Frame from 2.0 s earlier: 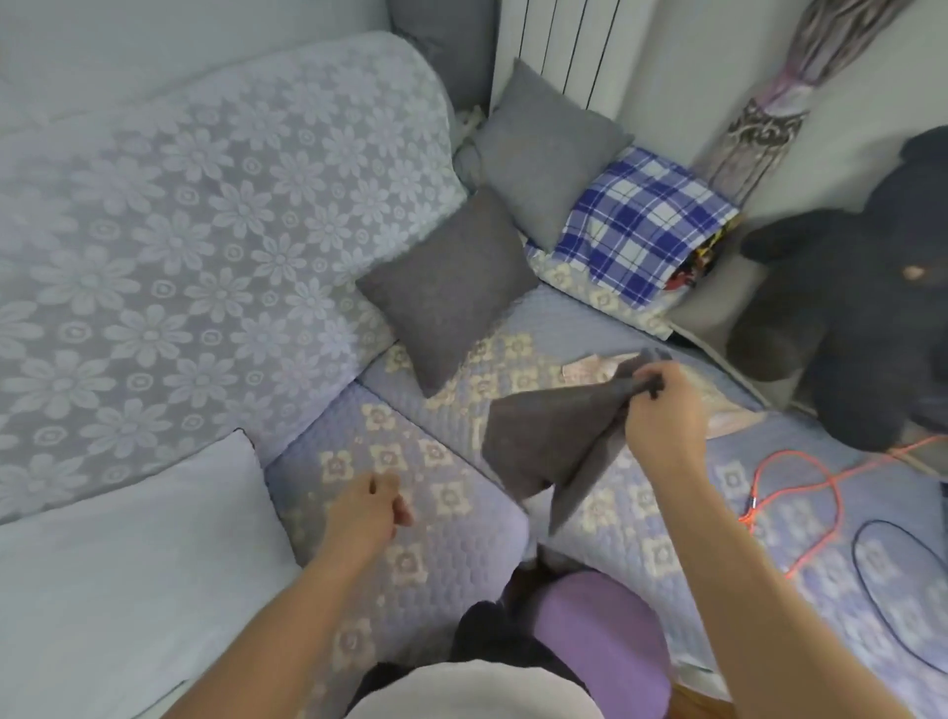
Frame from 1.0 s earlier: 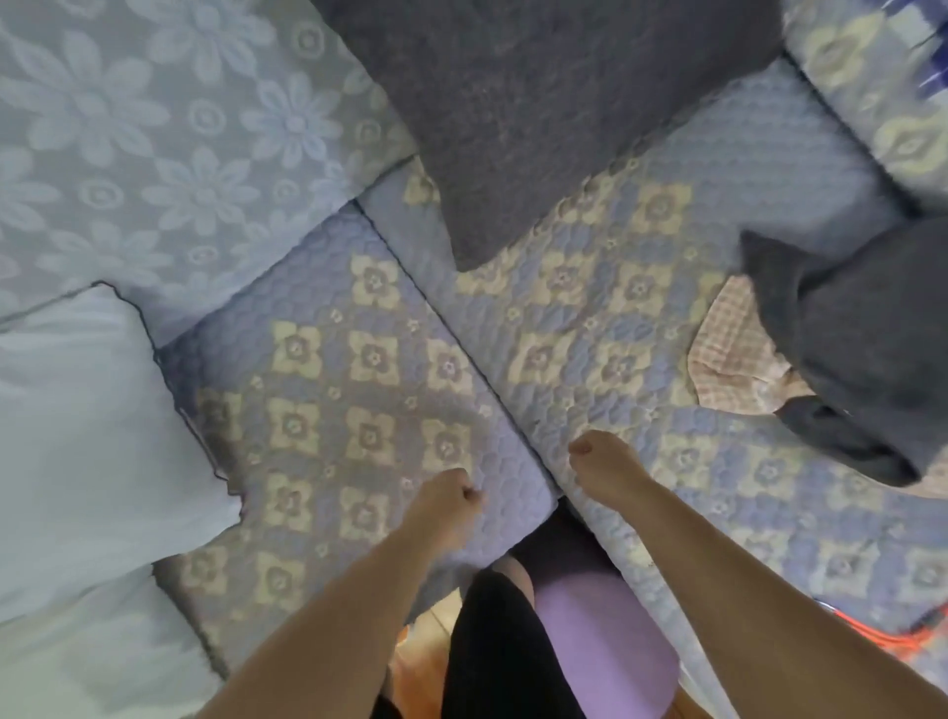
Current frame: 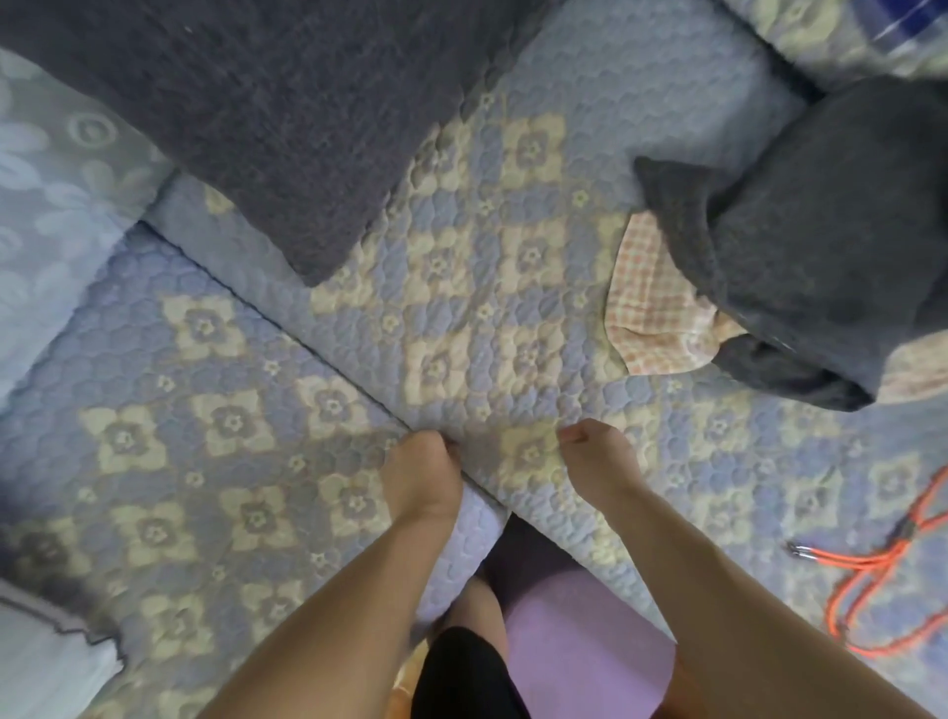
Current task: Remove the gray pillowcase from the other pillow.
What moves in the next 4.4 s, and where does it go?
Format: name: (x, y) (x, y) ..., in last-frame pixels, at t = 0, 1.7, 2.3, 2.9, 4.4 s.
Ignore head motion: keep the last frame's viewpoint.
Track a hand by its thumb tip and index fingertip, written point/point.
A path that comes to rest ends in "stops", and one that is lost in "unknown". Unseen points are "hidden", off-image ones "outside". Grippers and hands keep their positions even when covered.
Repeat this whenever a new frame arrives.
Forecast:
gray pillowcase: (289, 96) (289, 96) outside hidden outside
left hand: (444, 443)/(445, 456) (409, 343)/(373, 265) (236, 48)/outside unknown
right hand: (575, 439)/(557, 432) (594, 511)/(600, 505) (483, 337)/(474, 325) unknown

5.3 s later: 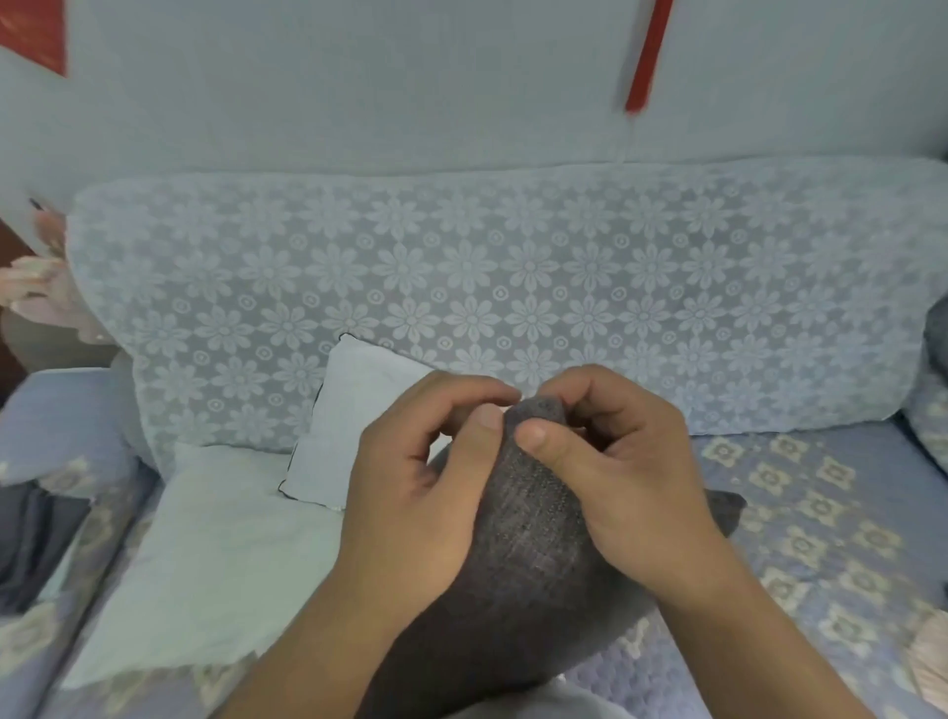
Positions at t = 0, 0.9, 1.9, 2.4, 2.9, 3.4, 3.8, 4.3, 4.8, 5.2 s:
gray pillowcase: (526, 571) (567, 579) (661, 607) (586, 575) (479, 519) (468, 546) (491, 568) (486, 572) (503, 561) (451, 532)
white pillow core with red piping: hidden hidden (687, 602) (679, 521) (643, 529) (591, 539) (624, 622) (615, 636) (607, 650) (587, 637)
left hand: (498, 403)/(526, 396) (487, 461)/(485, 452) (492, 594)/(505, 590) (477, 522)/(490, 507) (486, 400)/(495, 426) (483, 385)/(491, 426) (505, 424)/(515, 450) (510, 427)/(528, 419) (550, 535)/(534, 450) (530, 538)/(530, 459)
right hand: (506, 423)/(522, 425) (600, 412)/(611, 419) (521, 630)/(511, 601) (554, 520)/(555, 530) (562, 451)/(560, 431) (563, 486)/(513, 477) (545, 469)/(543, 467) (550, 498)/(567, 511) (548, 475)/(548, 479) (560, 512)/(555, 525)

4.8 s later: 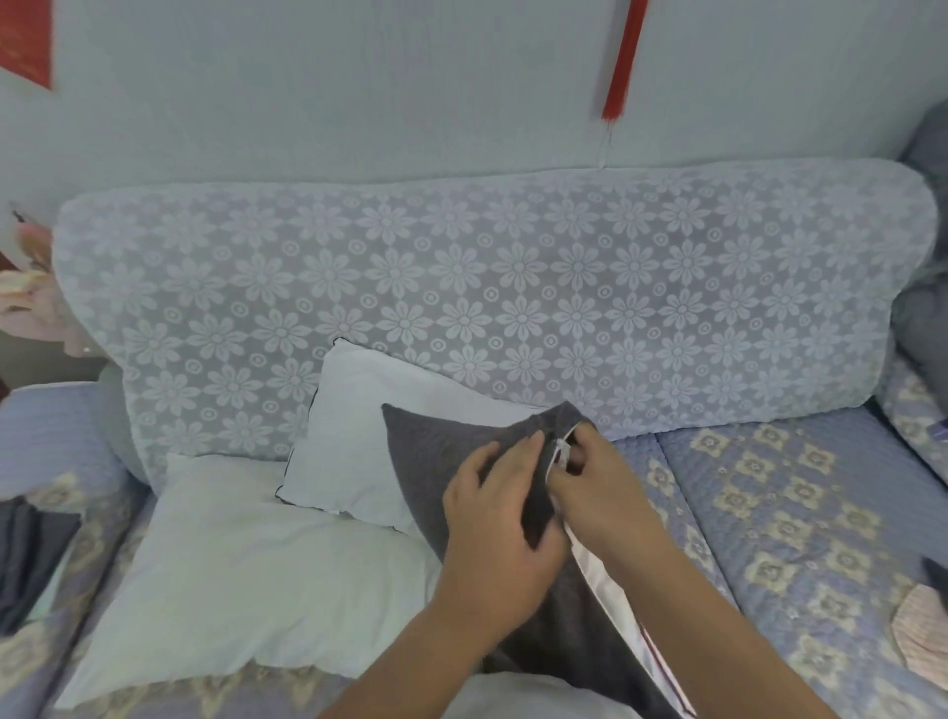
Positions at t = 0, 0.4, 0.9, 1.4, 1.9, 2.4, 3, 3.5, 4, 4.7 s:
gray pillowcase: (511, 541) (458, 518) (468, 580) (487, 578) (475, 588) (508, 588) (498, 595) (508, 608) (526, 615) (459, 544)
white pillow core with red piping: (615, 615) (594, 608) (543, 554) (565, 574) (565, 558) (633, 568) (614, 546) (660, 573) (679, 564) (600, 518)
left hand: (556, 511)/(537, 432) (535, 519)/(532, 443) (415, 461)/(429, 439) (493, 476)/(472, 440) (456, 483)/(441, 483) (503, 480)/(482, 466) (484, 507)/(478, 507) (490, 519)/(483, 519) (530, 530)/(485, 508) (452, 484)/(458, 468)
right hand: (551, 457)/(551, 459) (562, 493)/(559, 505) (592, 490)/(568, 490) (582, 521)/(563, 528) (694, 544)/(643, 550) (538, 554)/(539, 531) (591, 536)/(582, 506) (572, 527)/(578, 535) (588, 462)/(603, 482) (711, 461)/(744, 449)

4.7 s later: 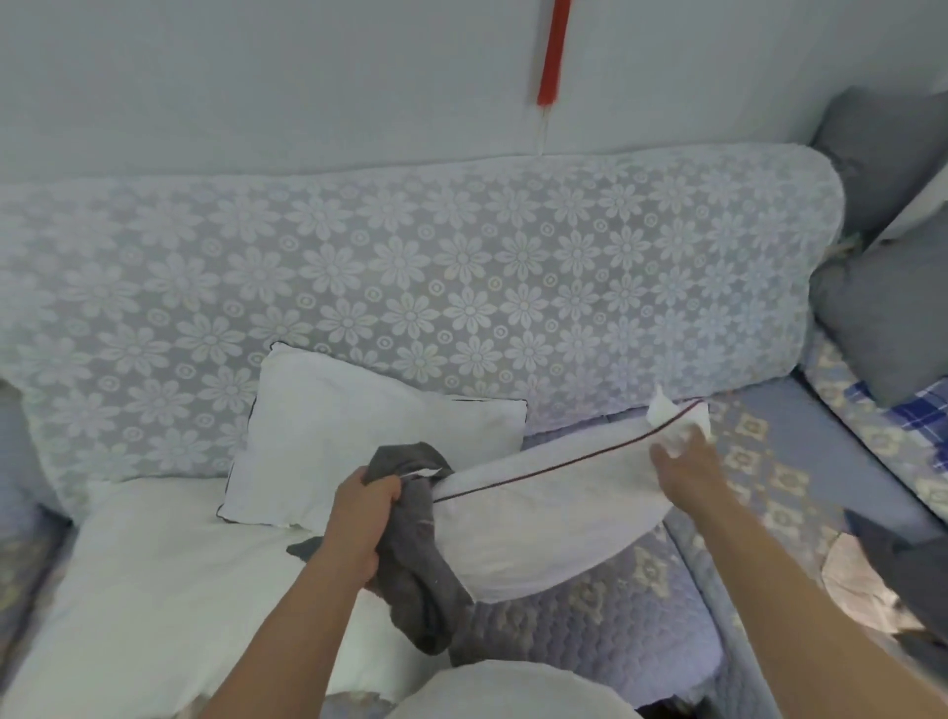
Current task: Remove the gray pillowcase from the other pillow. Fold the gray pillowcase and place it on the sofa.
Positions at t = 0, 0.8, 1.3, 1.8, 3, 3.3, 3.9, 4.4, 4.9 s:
gray pillowcase: (412, 551) (447, 560) (556, 463) (623, 469) (580, 442) (525, 456) (374, 427) (421, 423) (604, 415)
white pillow core with red piping: (555, 507) (614, 545) (753, 390) (827, 380) (712, 405) stops
left hand: (401, 490)/(407, 472) (405, 528)/(402, 520) (551, 400)/(538, 394) (591, 433)/(587, 433) (548, 404)/(553, 389) (329, 328)/(353, 333) (377, 233)/(390, 256) (355, 456)/(378, 426) (495, 541)/(504, 553)
right hand: (656, 443)/(686, 428) (609, 537)/(592, 525) (860, 388)/(848, 378) (801, 311)/(785, 309) (603, 349)/(565, 358) (651, 383)/(650, 379) (409, 453)/(405, 387) (554, 173)/(526, 176) (701, 171)/(666, 181)

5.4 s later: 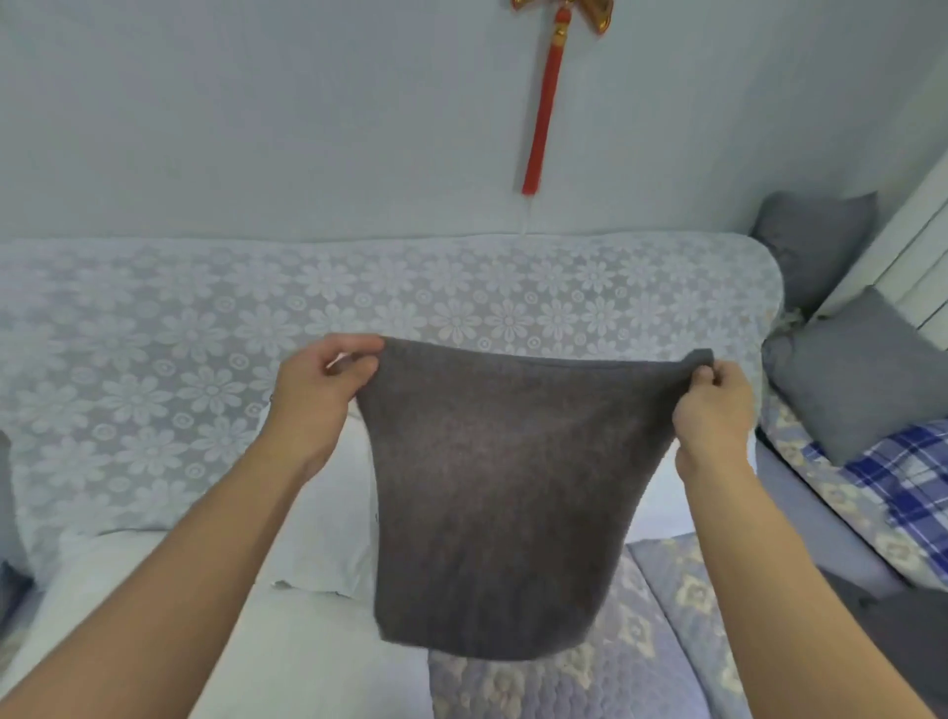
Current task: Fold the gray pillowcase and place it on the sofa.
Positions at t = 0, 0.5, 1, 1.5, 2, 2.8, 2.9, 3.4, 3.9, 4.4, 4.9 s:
gray pillowcase: (511, 489) (514, 509) (616, 525) (597, 453) (535, 549) (408, 589) (406, 592) (415, 615) (422, 552) (548, 486) (595, 593)
left hand: (371, 362)/(385, 351) (499, 405)/(504, 346) (336, 581)/(335, 578) (537, 541)/(505, 474) (365, 516)/(355, 509) (393, 482)/(414, 488) (399, 475)/(417, 475) (459, 483)/(461, 495) (354, 433)/(367, 443) (503, 492)/(501, 509) (600, 527)/(578, 523)
right hand: (707, 377)/(691, 382) (547, 319)/(527, 332) (748, 339)/(726, 341) (640, 285)/(611, 307) (743, 449)/(749, 451) (433, 506)/(443, 505) (436, 502)/(441, 506) (481, 501)/(471, 510) (570, 495)/(568, 506) (505, 458)/(510, 476) (587, 508)/(592, 518)

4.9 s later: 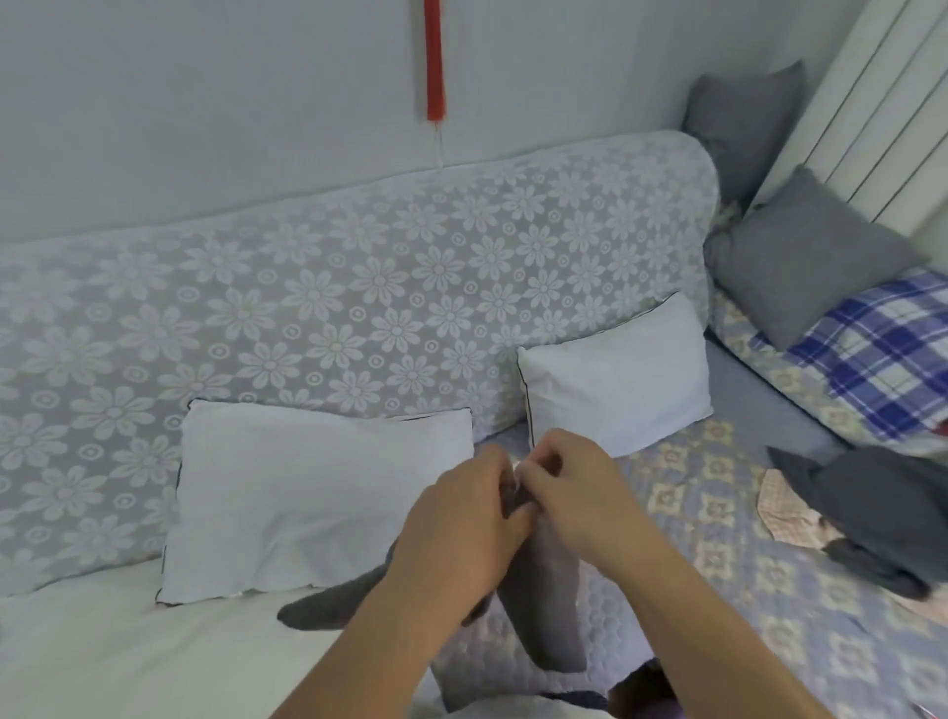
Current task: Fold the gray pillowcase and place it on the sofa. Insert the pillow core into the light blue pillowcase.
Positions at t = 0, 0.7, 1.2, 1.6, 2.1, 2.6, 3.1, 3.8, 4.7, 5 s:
gray pillowcase: (526, 586) (786, 489) (872, 441) (940, 416) outside (924, 465) hidden hidden hidden hidden
left hand: (539, 491)/(514, 493) (728, 452)/(718, 468) (680, 367)/(661, 387) (741, 364)/(740, 370) (864, 379)/(854, 365) (651, 483)/(641, 482) outside outside outside outside
right hand: (526, 470)/(532, 481) (790, 476)/(798, 487) (945, 435)/(931, 429) outside outside (723, 486)/(711, 487) outside outside outside outside

